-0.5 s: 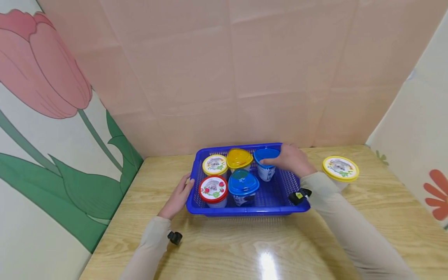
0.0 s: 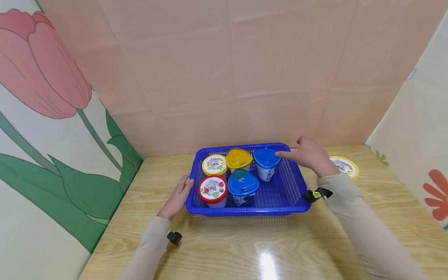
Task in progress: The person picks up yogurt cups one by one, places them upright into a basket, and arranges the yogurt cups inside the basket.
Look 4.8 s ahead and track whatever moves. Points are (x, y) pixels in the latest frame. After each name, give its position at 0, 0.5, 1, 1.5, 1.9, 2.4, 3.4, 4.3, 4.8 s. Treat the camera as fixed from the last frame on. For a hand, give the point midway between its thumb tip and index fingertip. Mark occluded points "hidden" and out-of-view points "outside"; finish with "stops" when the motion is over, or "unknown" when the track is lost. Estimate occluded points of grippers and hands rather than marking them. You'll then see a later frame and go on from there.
white yogurt cup with round yellow-rimmed lid: (341, 171) (341, 171) (341, 171) (336, 173) (336, 173) (336, 172) (334, 167) (329, 161) (322, 159)
right hand: (296, 149) (321, 155) (343, 167) (351, 170) (350, 173) (350, 173) (347, 169) (344, 164) (336, 161)

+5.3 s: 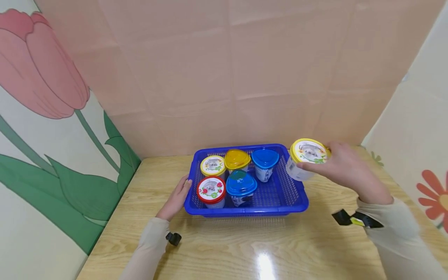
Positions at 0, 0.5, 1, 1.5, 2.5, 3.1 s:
white yogurt cup with round yellow-rimmed lid: (306, 159) (289, 165) (279, 174) (274, 179) (273, 189) (273, 189)
right hand: (318, 161) (301, 164) (291, 171) (285, 178) (280, 189) (280, 190)

